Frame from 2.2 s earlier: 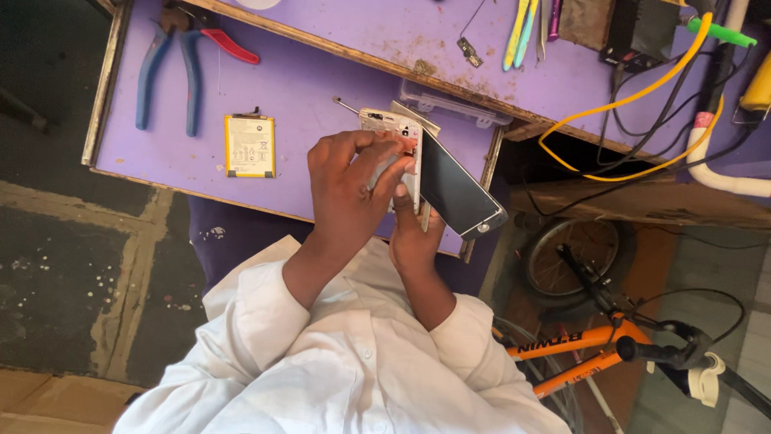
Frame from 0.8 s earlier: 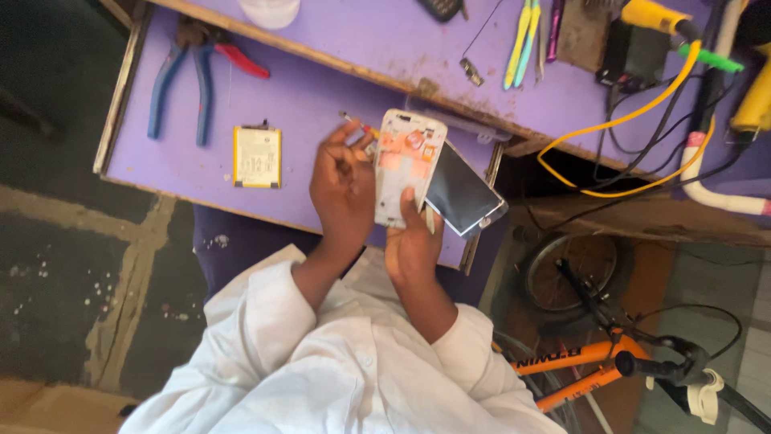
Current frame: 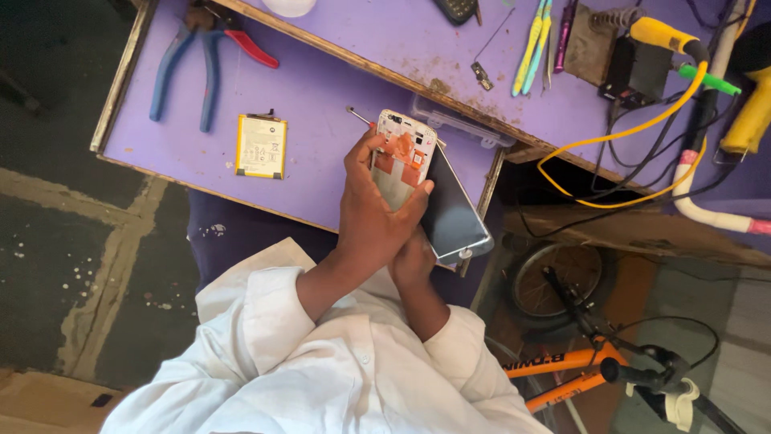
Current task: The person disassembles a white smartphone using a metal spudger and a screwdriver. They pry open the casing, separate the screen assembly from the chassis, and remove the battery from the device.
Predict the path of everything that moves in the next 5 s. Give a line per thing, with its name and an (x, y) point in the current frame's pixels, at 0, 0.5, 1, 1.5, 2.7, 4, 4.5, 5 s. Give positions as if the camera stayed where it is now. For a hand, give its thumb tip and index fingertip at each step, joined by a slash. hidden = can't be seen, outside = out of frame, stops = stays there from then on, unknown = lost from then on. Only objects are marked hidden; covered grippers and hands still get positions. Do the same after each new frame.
white smartphone chassis: (400, 163) (390, 167) (392, 179) (397, 183) (380, 175) (333, 191) (330, 185) (344, 165)
black phone screen assembly: (453, 211) (461, 195) (455, 193) (454, 194) (445, 194) (461, 204) (572, 255) outside
left hand: (428, 189)/(376, 137) (412, 181)/(363, 133) (412, 190)/(382, 160) (397, 167)/(393, 162) (414, 181)/(343, 124) (290, 170)/(345, 107) (270, 164)/(331, 110) (300, 111)/(365, 90)
right hand: (417, 211)/(408, 184) (464, 212)/(434, 183) (454, 210)/(424, 184) (451, 208)/(424, 187) (440, 205)/(416, 196) (457, 215)/(450, 202) (546, 271)/(554, 243) outside

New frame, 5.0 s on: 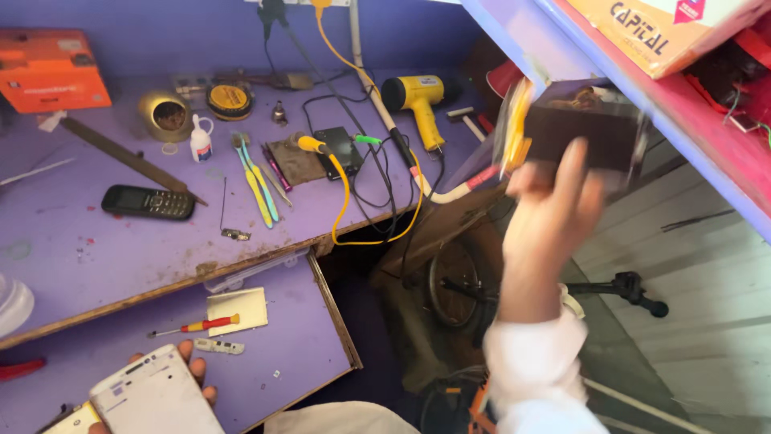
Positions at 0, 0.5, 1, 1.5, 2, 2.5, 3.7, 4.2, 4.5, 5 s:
white smartphone chassis: (159, 400) (172, 402) (189, 432) outside outside (165, 417) (177, 393) (179, 390) (180, 392) (181, 397)
black phone screen assembly: (578, 136) (571, 53) hidden hidden hidden hidden hidden hidden hidden hidden
curved metal tweezers: hidden (455, 222) (329, 340) (321, 347) (331, 364) (308, 360) (297, 337) (297, 337) (294, 338) (292, 340)
left hand: (69, 403)/(135, 327) (116, 350)/(174, 316) outside/(142, 356) outside/(177, 367) (147, 428)/(186, 367) (92, 399)/(132, 345) (108, 361)/(152, 313) (110, 360)/(154, 315) stops
right hand: (582, 156)/(568, 150) (426, 228)/(423, 224) (381, 350)/(329, 325) (329, 338)/(311, 328) (316, 345)/(313, 338) (288, 345)/(277, 334) (271, 325)/(266, 316) (266, 328)/(262, 319) stops

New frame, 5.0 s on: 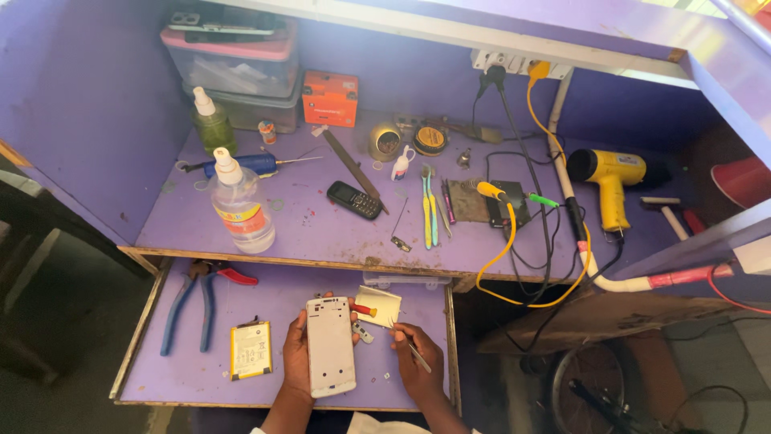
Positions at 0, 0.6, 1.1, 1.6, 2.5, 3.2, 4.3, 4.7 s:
white smartphone chassis: (330, 346) (331, 346) (328, 368) (316, 360) (336, 326) (353, 331) (355, 341) (357, 346)
curved metal tweezers: (413, 350) (413, 352) (418, 362) (410, 359) (402, 342) (374, 335) (378, 344) (379, 344)
left hand: (302, 299)/(335, 281) (303, 296)/(337, 277) (298, 311)/(335, 288) (287, 305)/(325, 283) (299, 300)/(335, 269) (317, 299)/(354, 275) (321, 308)/(358, 285) (322, 314)/(359, 291)
right hand: (394, 330)/(393, 322) (392, 328)/(391, 321) (395, 332)/(390, 328) (387, 328)/(383, 322) (395, 341)/(401, 327) (366, 329)/(372, 316) (364, 330)/(364, 324) (363, 331)/(364, 325)

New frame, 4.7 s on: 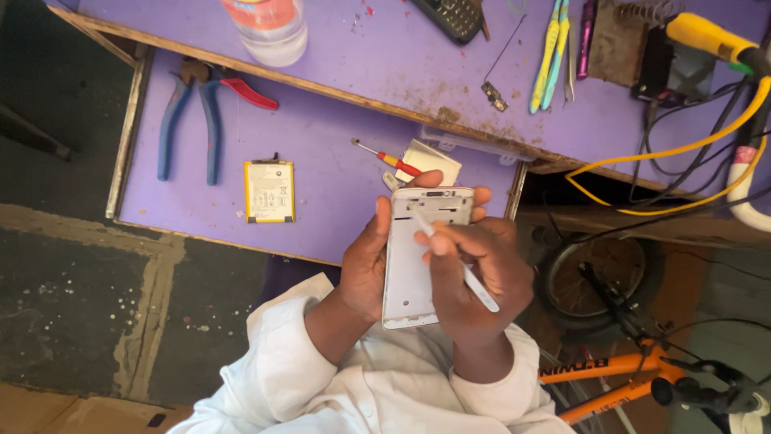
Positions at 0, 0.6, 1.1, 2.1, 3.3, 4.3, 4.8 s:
white smartphone chassis: (422, 256) (416, 263) (419, 265) (416, 263) (401, 248) (381, 217) (392, 220)
curved metal tweezers: (457, 263) (454, 269) (457, 270) (458, 270) (428, 294) (410, 325) (423, 307)
left hand: (376, 198)/(437, 175) (374, 201)/(436, 183) (377, 206)/(438, 187) (373, 205)/(434, 186) (351, 190)/(409, 164) (329, 165)/(373, 137) (352, 168)/(395, 145)
right hand: (434, 238)/(439, 230) (432, 244)/(434, 239) (439, 245)/(438, 240) (438, 245)/(436, 237) (403, 270)/(405, 266) (388, 308)/(391, 306) (397, 309)/(400, 301)

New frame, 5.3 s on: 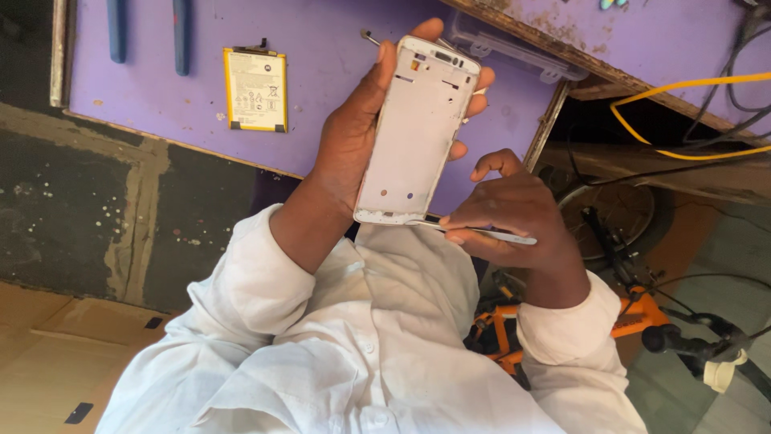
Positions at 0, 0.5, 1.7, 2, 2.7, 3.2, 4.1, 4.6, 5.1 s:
white smartphone chassis: (416, 133) (408, 124) (416, 143) (414, 138) (427, 159) (422, 165) (421, 176) (417, 173) (414, 171)
curved metal tweezers: (478, 230) (482, 222) (498, 193) (481, 242) (516, 181) (523, 181) (530, 173) (524, 158) (508, 157)
left hand: (373, 52)/(432, 29) (372, 44)/(431, 23) (394, 62)/(437, 56) (389, 56)/(432, 47) (407, 79)/(459, 84) (406, 83)/(461, 93) (407, 89)/(466, 107) (398, 85)/(462, 99) (386, 81)/(461, 92)
right hand: (442, 243)/(448, 227) (452, 241)/(456, 221) (468, 207)/(479, 190) (459, 254)/(461, 238) (490, 191)/(497, 182) (495, 192)/(497, 183) (498, 183)/(506, 169) (498, 166)/(515, 151) (485, 150)/(501, 145)

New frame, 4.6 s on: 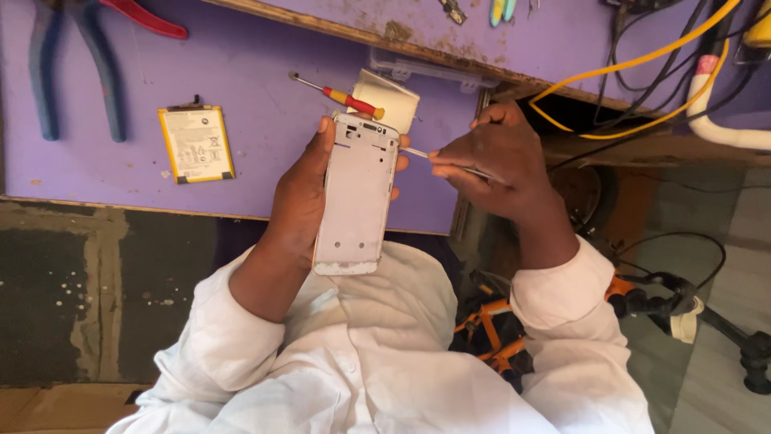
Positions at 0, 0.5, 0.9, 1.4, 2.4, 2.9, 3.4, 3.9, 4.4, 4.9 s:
white smartphone chassis: (357, 195) (352, 194) (357, 208) (363, 217) (369, 218) (363, 216) (343, 163) (352, 189) (338, 139) (340, 132)
curved metal tweezers: (451, 164) (436, 166) (476, 189) (465, 196) (452, 202) (506, 206) (430, 232) (383, 247) (393, 194) (395, 169)
left hand: (319, 120)/(385, 122) (307, 119)/(381, 117) (304, 125)/(381, 114) (302, 141)/(370, 127) (313, 175)/(364, 137) (296, 160)/(354, 127) (366, 180)/(319, 120) (389, 190)/(313, 128) (255, 121)/(241, 87) (321, 124)/(311, 94)
right hand: (431, 175)/(441, 160) (416, 163)/(427, 156) (468, 188)/(471, 172) (450, 192)/(458, 180) (447, 187)/(454, 185) (506, 224)/(515, 186) (410, 221)/(412, 202) (351, 236)/(360, 212) (370, 158)/(380, 142) (373, 146)/(379, 133)

